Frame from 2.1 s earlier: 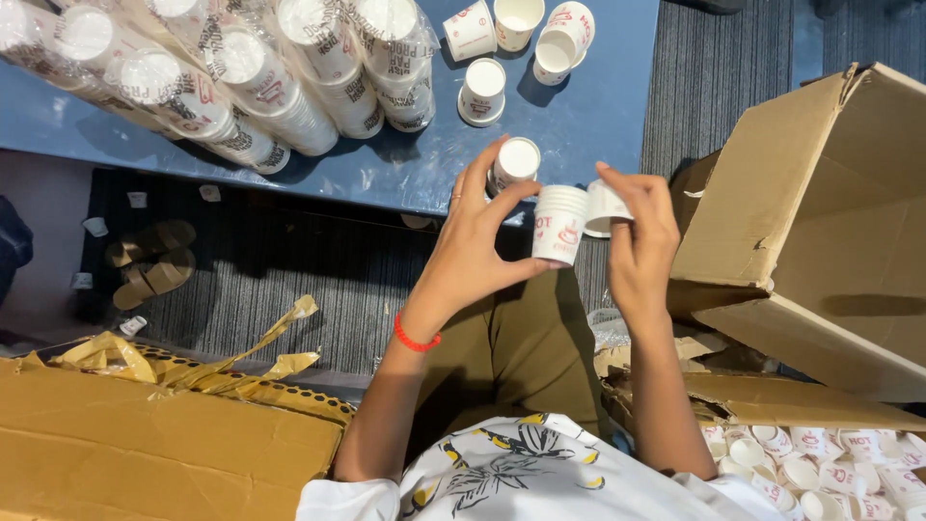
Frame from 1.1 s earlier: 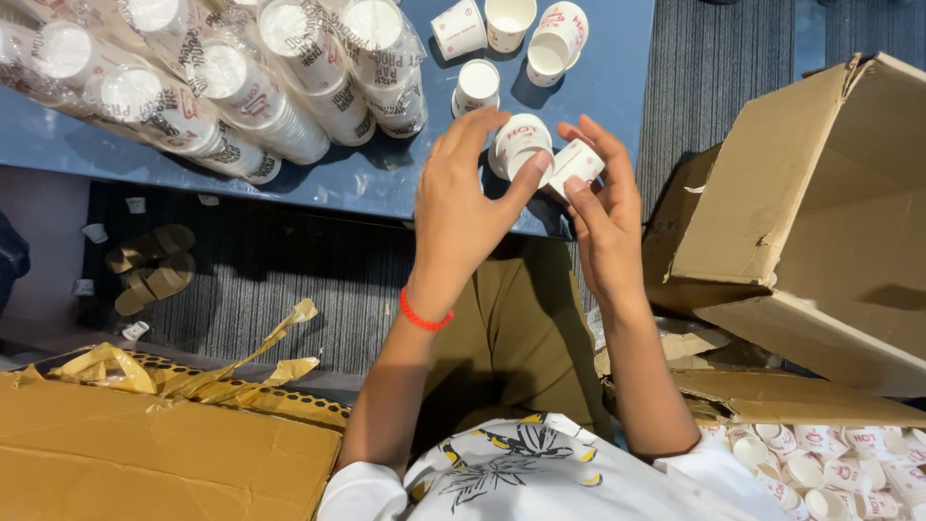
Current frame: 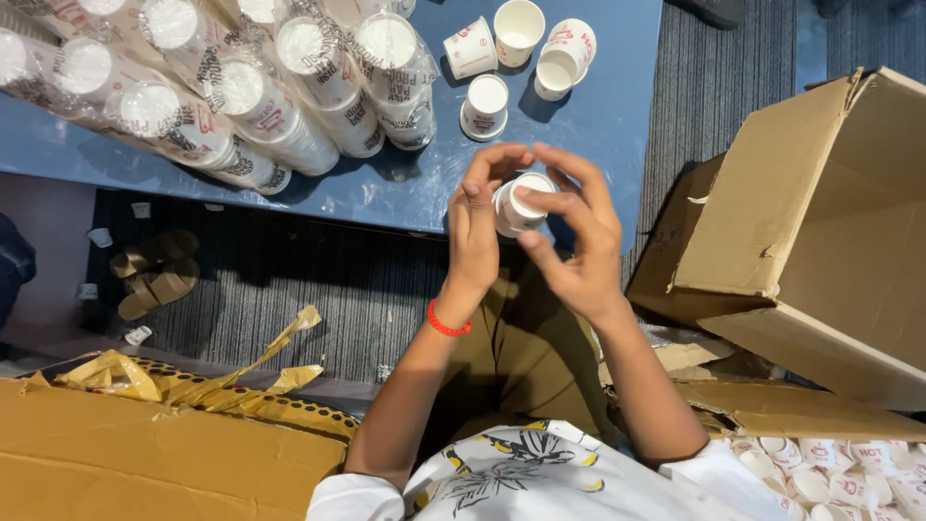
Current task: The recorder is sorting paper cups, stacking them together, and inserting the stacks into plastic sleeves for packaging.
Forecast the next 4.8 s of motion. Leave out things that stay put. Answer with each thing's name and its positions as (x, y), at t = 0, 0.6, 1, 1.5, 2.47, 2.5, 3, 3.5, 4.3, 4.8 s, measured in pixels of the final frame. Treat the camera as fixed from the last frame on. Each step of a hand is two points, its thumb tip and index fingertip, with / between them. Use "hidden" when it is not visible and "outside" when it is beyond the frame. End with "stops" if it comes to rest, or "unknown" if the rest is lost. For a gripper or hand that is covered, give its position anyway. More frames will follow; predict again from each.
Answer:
short stack of paper cups: (518, 207) (515, 209) (514, 202) (514, 193) (514, 186) (513, 184) (511, 183) (517, 180) (514, 208) (514, 208)
nested white paper cups: (485, 106) (485, 102) (515, 175) hidden hidden hidden hidden hidden hidden hidden
small white paper cup: (556, 74) (565, 72) (631, 129) (529, 176) hidden hidden hidden hidden hidden hidden
red-printed paper cup: (572, 43) (572, 43) (572, 43) (572, 43) (553, 165) (547, 167) (517, 165) (529, 170) stops
red-printed paper cup: (518, 32) (518, 32) (518, 32) (518, 32) (518, 32) (518, 32) (518, 32) (549, 94) (598, 194) (594, 231)
red-printed paper cup: (470, 49) (470, 49) (470, 49) (470, 49) (470, 49) (470, 49) (470, 49) (470, 49) (580, 292) (560, 337)
left hand: (473, 175)/(518, 159) (501, 128)/(503, 81) (542, 192)/(483, 129) (545, 211)/(492, 134) (543, 204)/(516, 147) (540, 206)/(515, 147) (540, 204)/(506, 141) (547, 204)/(505, 135) (522, 286)/(523, 252) (523, 297)/(552, 258)
right hand: (523, 222)/(536, 190) (556, 97)/(568, 40) (631, 146)/(663, 98) (552, 174)/(549, 143) (558, 190)/(591, 152) (550, 192)/(574, 153) (525, 181)/(512, 134) unknown

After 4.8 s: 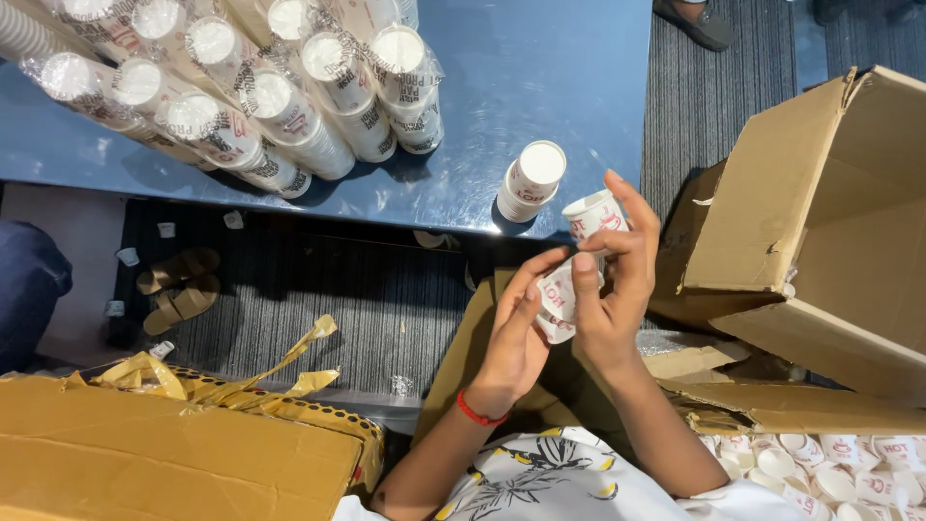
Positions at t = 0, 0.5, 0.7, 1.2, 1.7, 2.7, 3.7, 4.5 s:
red-printed paper cup: (595, 217) (554, 163) (543, 161) (542, 167) (542, 167) hidden hidden hidden
red-printed paper cup: (561, 294) (503, 278) (497, 271) (507, 258) (489, 270) hidden hidden hidden
left hand: (530, 286)/(558, 252) (475, 270)/(507, 246) (469, 264)/(488, 229) (479, 254)/(495, 236) (446, 248)/(473, 240) (525, 267)/(470, 226) outside outside
right hand: (572, 252)/(578, 242) (555, 171)/(563, 129) (544, 176)/(547, 136) (548, 213)/(553, 163) (546, 240)/(596, 178) (535, 234)/(603, 175) outside outside

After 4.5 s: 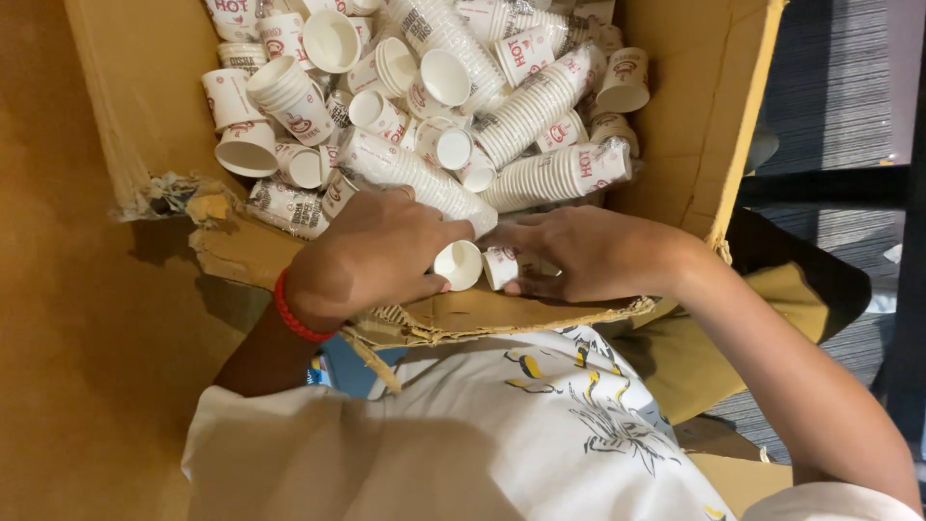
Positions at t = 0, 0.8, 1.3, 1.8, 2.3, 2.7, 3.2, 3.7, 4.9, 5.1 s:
short stack of paper cups: hidden (458, 166) (489, 136) (924, 316) (902, 324) (848, 265) outside outside outside outside
short stack of paper cups: hidden (448, 247) (503, 194) (813, 376) (817, 370) (775, 323) (860, 334) (879, 366) (777, 346) (804, 277)
few nested paper cups: hidden (738, 164) (749, 187) outside outside outside outside outside hidden hidden
few nested paper cups: hidden (674, 252) (678, 258) outside outside (858, 295) outside outside outside outside
left hand: (443, 283)/(459, 240) (412, 206)/(430, 163) (479, 191)/(495, 155) (912, 331)/(924, 318) (887, 347)/(888, 341) (827, 282)/(814, 290) outside/(923, 300) outside (865, 321)/(868, 325) (862, 235)/(857, 252)
right hand: (500, 295)/(483, 245) (756, 202)/(682, 132) (788, 218)/(734, 148) outside outside outside outside outside outside outside

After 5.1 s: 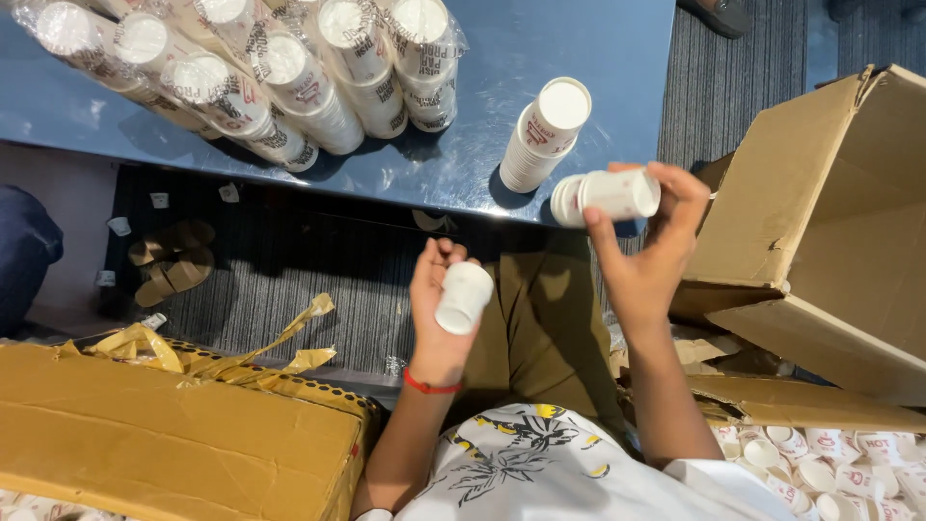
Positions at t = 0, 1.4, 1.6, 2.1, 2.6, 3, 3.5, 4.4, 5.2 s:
short stack of paper cups: (605, 197) (610, 90) stops
short stack of paper cups: (463, 297) (457, 103) stops
open cardboard box: (817, 232) (817, 232) (817, 232) (817, 232) (817, 232) (817, 232) (910, 241) (840, 178) (835, 197)
left hand: (441, 246)/(455, 253) (427, 409)/(399, 369) outside outside (622, 472)/(647, 431) (710, 373)/(723, 344) (752, 264)/(808, 246) (718, 268)/(725, 265) (713, 270)/(714, 273)
right hand: (587, 210)/(648, 172) (405, 344)/(380, 333) (364, 479)/(336, 477) outside (640, 311)/(636, 301) (783, 257)/(844, 241) (773, 294)/(791, 279) (741, 288)/(753, 270) (790, 267)/(816, 254)

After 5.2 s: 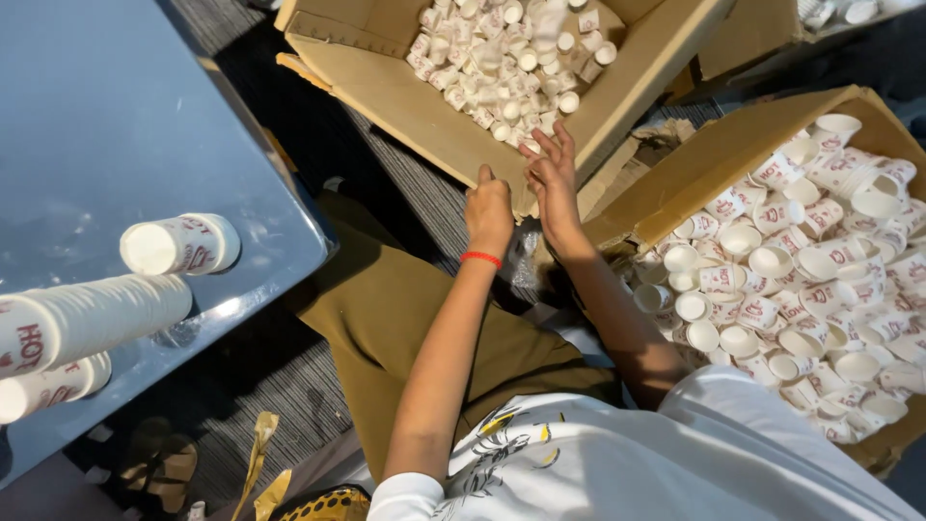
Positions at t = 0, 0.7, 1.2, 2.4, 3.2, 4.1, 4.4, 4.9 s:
short stack of paper cups: (116, 311) (116, 311) (116, 311) (116, 311) (93, 334) (100, 332) stops
short stack of paper cups: (179, 245) (179, 245) (179, 245) (185, 298) (188, 291) stops
short stack of paper cups: (55, 385) (55, 385) (55, 385) (49, 416) (69, 398) stops
open cardboard box: (506, 84) (518, 74) (472, 37) stops
left hand: (501, 200)/(505, 200) (505, 213)/(508, 201) (509, 315)/(506, 301) (63, 480)/outside (69, 364)/outside (67, 367)/outside stops
right hand: (538, 162)/(555, 123) (508, 170)/(513, 128) (235, 239)/(202, 177) (92, 397)/(4, 333) (4, 180)/(6, 192) (5, 210)/outside (13, 180)/outside (21, 93)/outside

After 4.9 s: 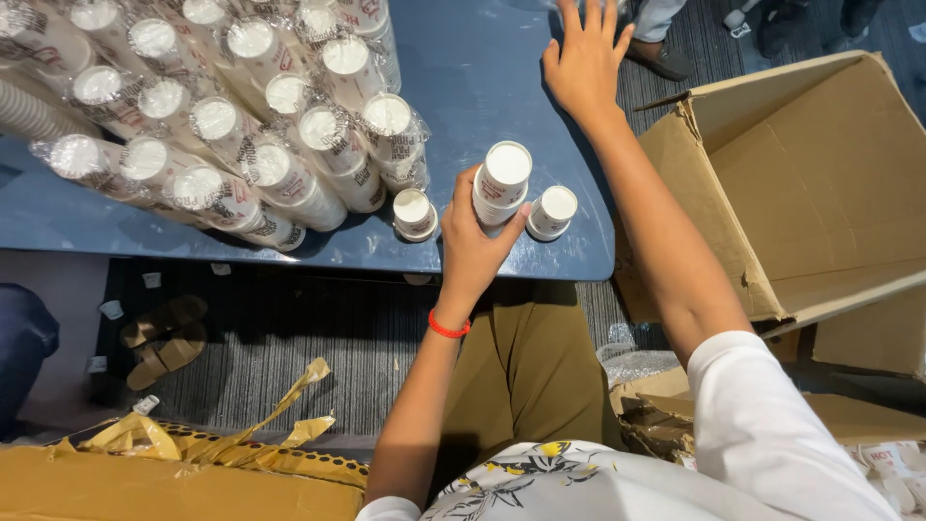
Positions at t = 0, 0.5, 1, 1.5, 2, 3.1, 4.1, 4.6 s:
clear plastic sleeve: hidden (573, 98) (702, 329) (572, 411) (598, 423) (550, 426) (565, 108) (534, 129)
left hand: (530, 205)/(492, 167) (529, 249)/(470, 200) (575, 331)/(581, 300) (557, 329)/(553, 308) (564, 339)/(553, 320) (546, 337)/(542, 307) (471, 199)/(476, 166) (461, 234)/(461, 198)
right hand: (555, 47)/outside (604, 142)/(604, 130) (627, 334)/(635, 326) (590, 365)/(573, 358) (565, 345)/(553, 320) (556, 342)/(559, 330) (545, 179)/(542, 160) (522, 220)/(521, 211)

